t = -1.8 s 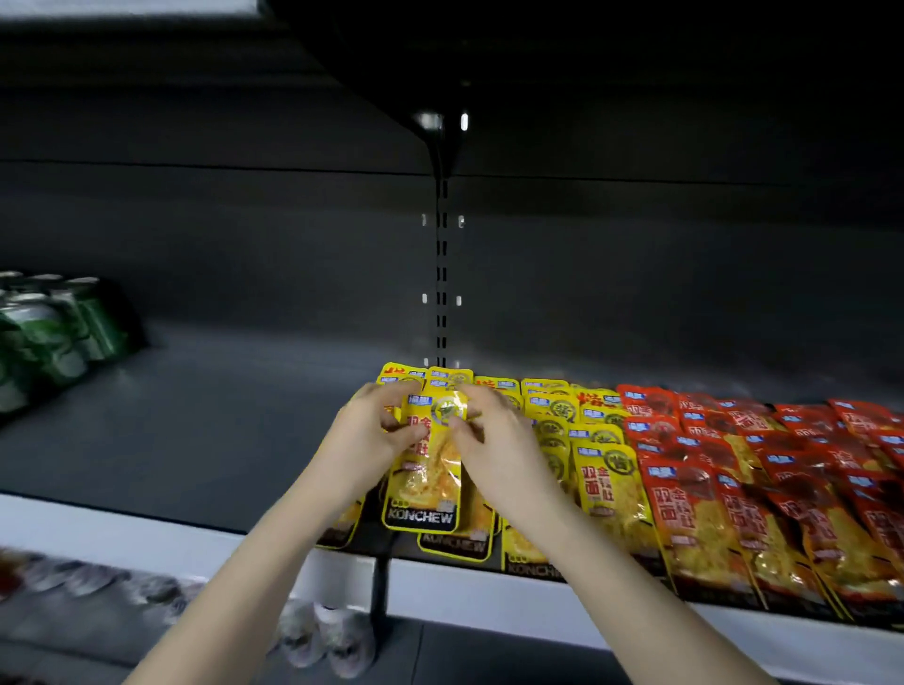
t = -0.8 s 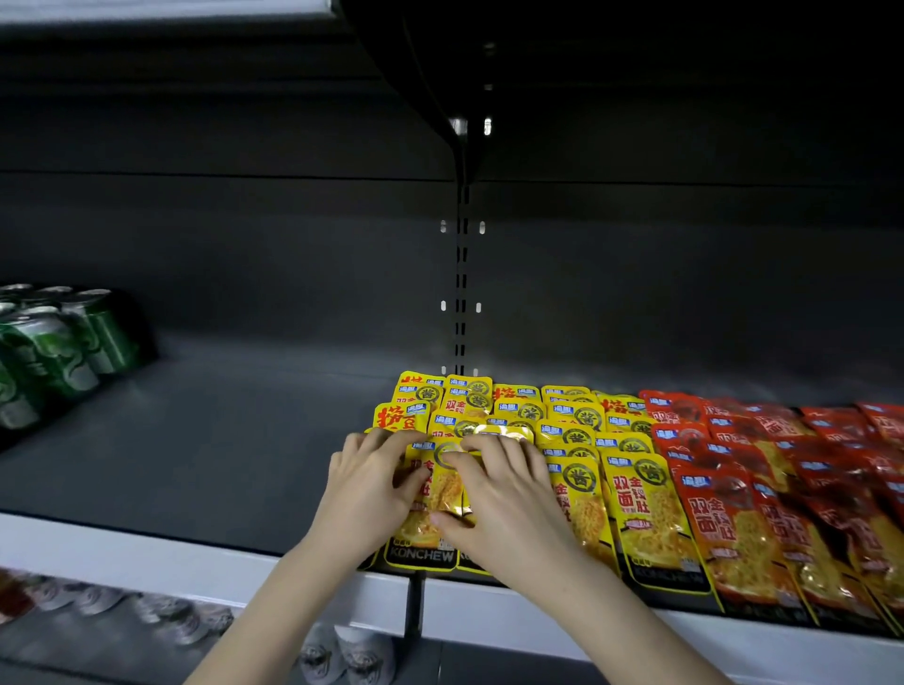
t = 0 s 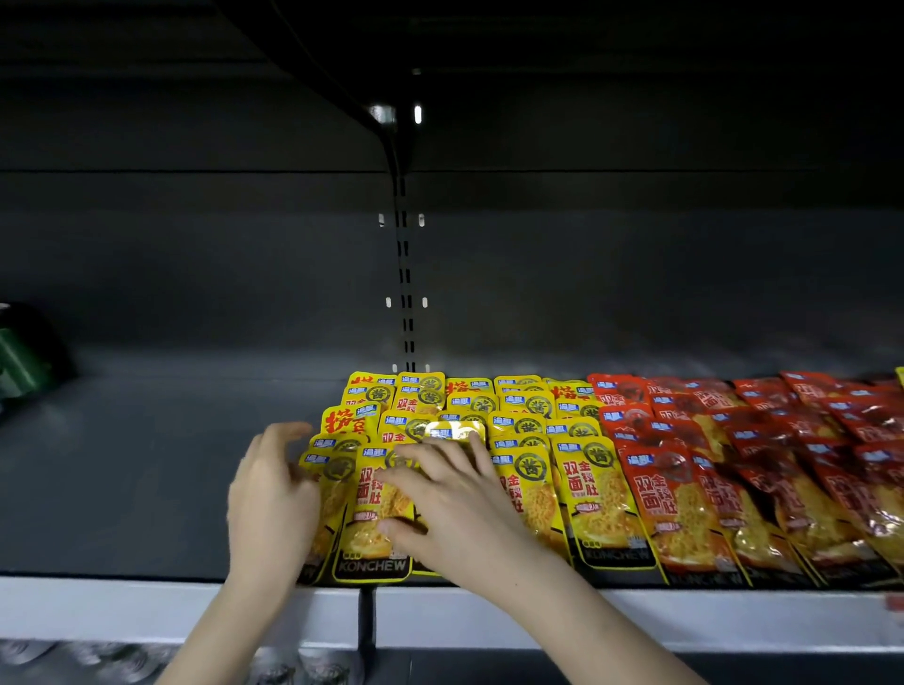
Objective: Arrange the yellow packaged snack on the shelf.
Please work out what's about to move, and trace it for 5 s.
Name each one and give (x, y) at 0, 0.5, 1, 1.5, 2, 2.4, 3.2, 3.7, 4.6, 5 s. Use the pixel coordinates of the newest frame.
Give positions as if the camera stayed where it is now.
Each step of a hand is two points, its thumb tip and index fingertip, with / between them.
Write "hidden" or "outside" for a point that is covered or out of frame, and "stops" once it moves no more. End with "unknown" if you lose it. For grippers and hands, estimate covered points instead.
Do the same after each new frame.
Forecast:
yellow snack packet: (900, 376) (900, 376) (900, 376) (900, 376) (900, 376) (900, 376) outside (896, 386) outside outside
left hand: (291, 483)/(309, 431) (317, 463)/(331, 426) (561, 415)/(582, 391) (846, 444)/(874, 415) outside outside outside outside outside outside
right hand: (376, 518)/(373, 464) (384, 491)/(388, 460) (589, 456)/(574, 424) (859, 479)/(832, 434) outside outside outside outside outside outside

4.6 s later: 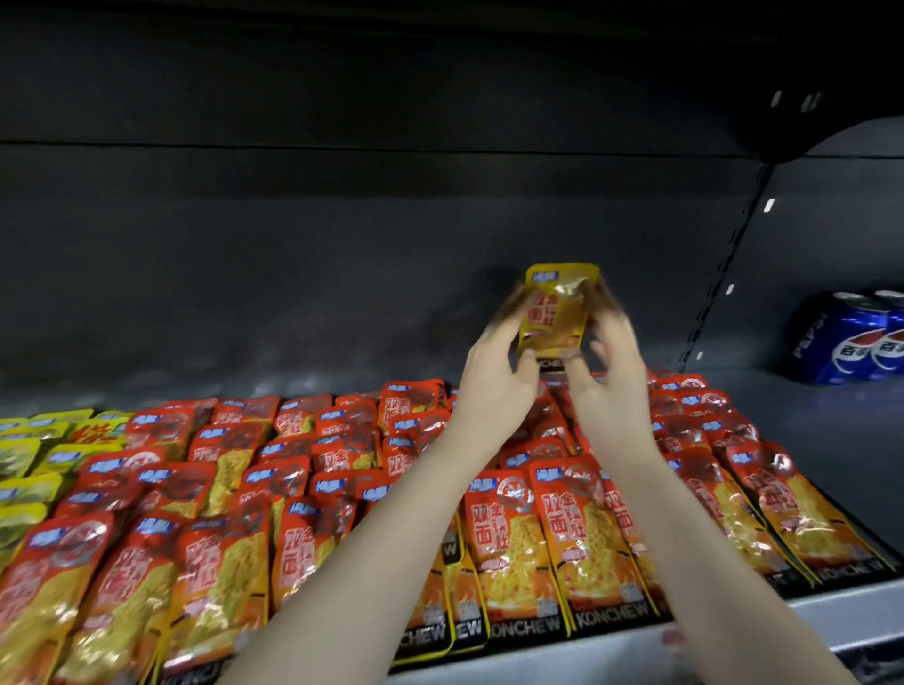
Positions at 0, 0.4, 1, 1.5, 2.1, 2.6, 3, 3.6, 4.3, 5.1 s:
yellow snack packet: (557, 314) (450, 328) (100, 449) outside outside outside outside outside outside outside
left hand: (525, 352)/(532, 294) (454, 325)/(440, 267) (122, 434)/(96, 366) outside outside outside outside outside outside outside
right hand: (566, 347)/(577, 289) (471, 313)/(498, 274) (137, 420)/(152, 357) outside outside outside (1, 516)/(25, 476) (44, 502)/(33, 473) (62, 481)/(45, 468) (61, 490)/(41, 479)

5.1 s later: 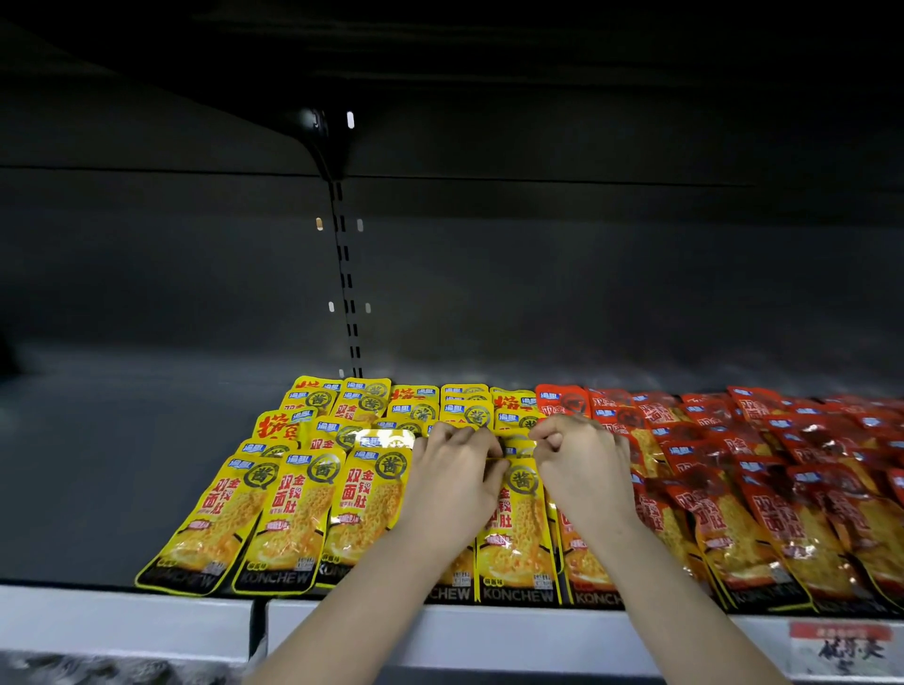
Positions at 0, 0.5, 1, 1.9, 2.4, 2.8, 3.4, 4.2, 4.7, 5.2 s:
yellow snack packet with a bent top: (384, 441) (386, 442) (388, 444) (390, 436) (389, 435) (392, 427) (391, 417) (376, 435) (394, 439) (394, 439)
left hand: (508, 453)/(500, 446) (429, 441)/(429, 415) (356, 452)/(382, 420) (358, 450)/(379, 437) (365, 445)/(382, 437) (365, 447)/(384, 431) (376, 422)/(389, 389) (410, 504)/(396, 455) (309, 483)/(307, 451) (297, 484)/(312, 440)
right hand: (547, 443)/(526, 433) (504, 462)/(500, 432) (499, 473)/(495, 433) (432, 433)/(415, 418) (402, 433)/(402, 427) (394, 436)/(399, 398) (407, 414)/(393, 409) (383, 422)/(396, 440) (327, 444)/(345, 416) (308, 512)/(322, 438)

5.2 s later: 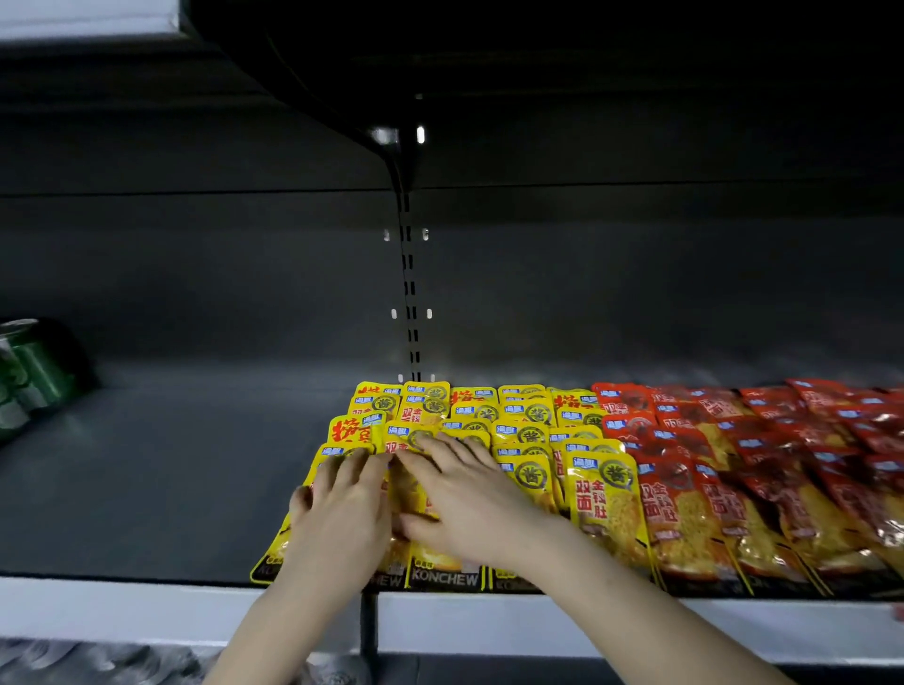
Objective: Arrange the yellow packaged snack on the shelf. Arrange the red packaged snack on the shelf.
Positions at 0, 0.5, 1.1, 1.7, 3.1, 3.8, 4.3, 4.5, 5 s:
red snack packet: hidden (701, 449) (701, 449) (714, 452) (717, 448) (731, 441) (750, 438) (758, 424) (758, 424)
red snack packet: (756, 534) (756, 534) (756, 534) (756, 534) (756, 534) (756, 534) (756, 534) (743, 512) (748, 503)
left hand: (379, 484)/(387, 442) (611, 468)/(622, 425) (723, 501)/(693, 442) (714, 466)/(688, 436) (688, 459)/(686, 432) (702, 446)/(695, 434) (718, 455)/(690, 441) (690, 433)/(668, 430) (688, 425)/(663, 417)
right hand: (395, 510)/(397, 439) (646, 483)/(623, 447) (739, 516)/(707, 462) (747, 477)/(714, 452) (700, 435)/(694, 432) (705, 419)/(686, 415) (727, 418)/(712, 419) (738, 455)/(728, 442) (726, 504)/(715, 431)

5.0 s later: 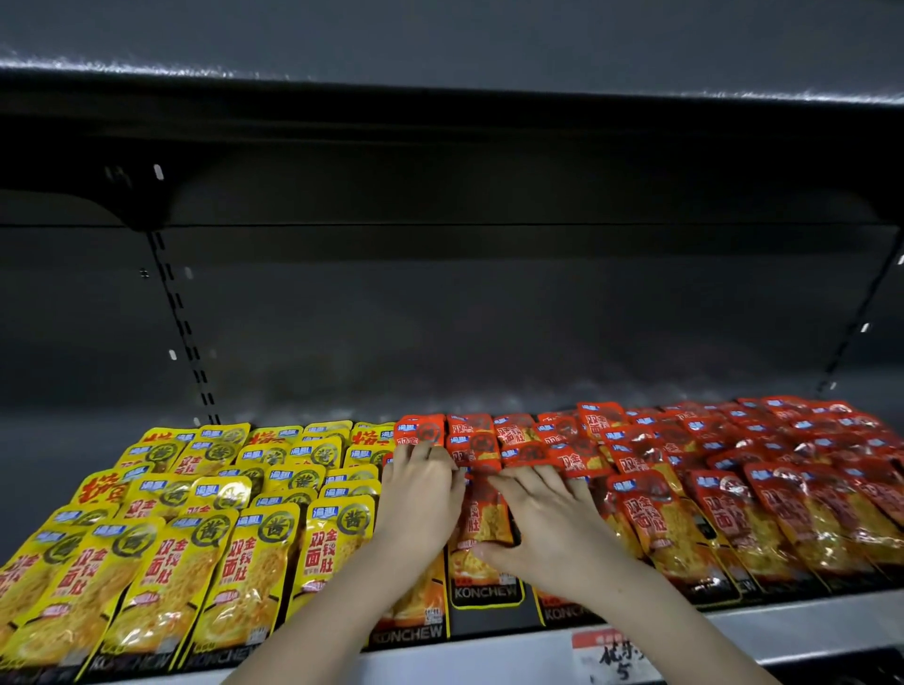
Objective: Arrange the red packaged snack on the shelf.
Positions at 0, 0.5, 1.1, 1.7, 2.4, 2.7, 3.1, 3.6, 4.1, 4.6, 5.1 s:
red snack packet: (483, 540) (483, 554) (486, 563) stops
left hand: (461, 459)/(450, 451) (477, 491)/(463, 447) (473, 567)/(433, 484) (529, 482)/(512, 462) (515, 471)/(522, 447) (524, 467)/(523, 449) (507, 440)/(512, 427) (494, 446)/(509, 445) (504, 439)/(510, 420) (503, 442)/(513, 431) (512, 445)/(511, 427)
right hand: (468, 541)/(484, 463) (491, 514)/(497, 453) (532, 582)/(533, 481) (555, 465)/(546, 433) (543, 458)/(539, 445) (548, 462)/(549, 452) (561, 425)/(547, 410) (541, 433)/(519, 426) (537, 434)/(529, 432) (538, 426)/(528, 430) (537, 420)/(529, 422)

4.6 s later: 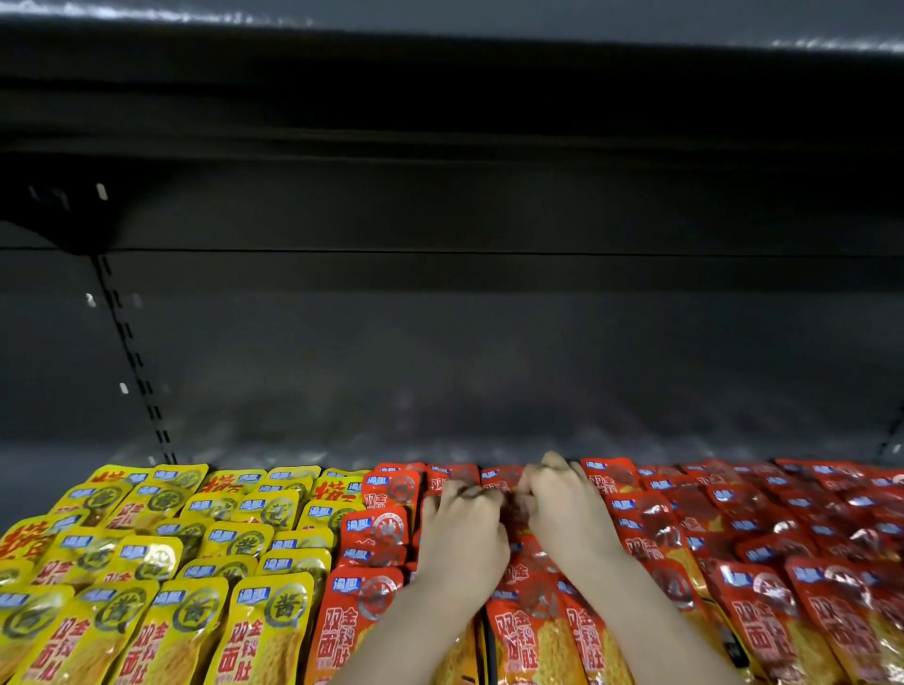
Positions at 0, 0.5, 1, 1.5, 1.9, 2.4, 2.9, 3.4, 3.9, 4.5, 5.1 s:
left hand: (487, 507)/(501, 491) (497, 511)/(499, 486) (485, 484)/(493, 460) (343, 464)/(357, 453) (348, 488)/(366, 478) (355, 494)/(382, 486) (359, 502)/(356, 492) (370, 497)/(370, 494) (379, 509)/(369, 508) (379, 507)/(371, 502) (373, 510)/(364, 496)
right hand: (531, 487)/(520, 490) (529, 480)/(521, 482) (517, 493)/(496, 477) (420, 457)/(403, 451) (416, 489)/(417, 478) (418, 485)/(404, 473) (422, 492)/(413, 500) (414, 503)/(415, 509) (400, 493)/(421, 528) (398, 495)/(408, 520) (397, 482)/(413, 503)

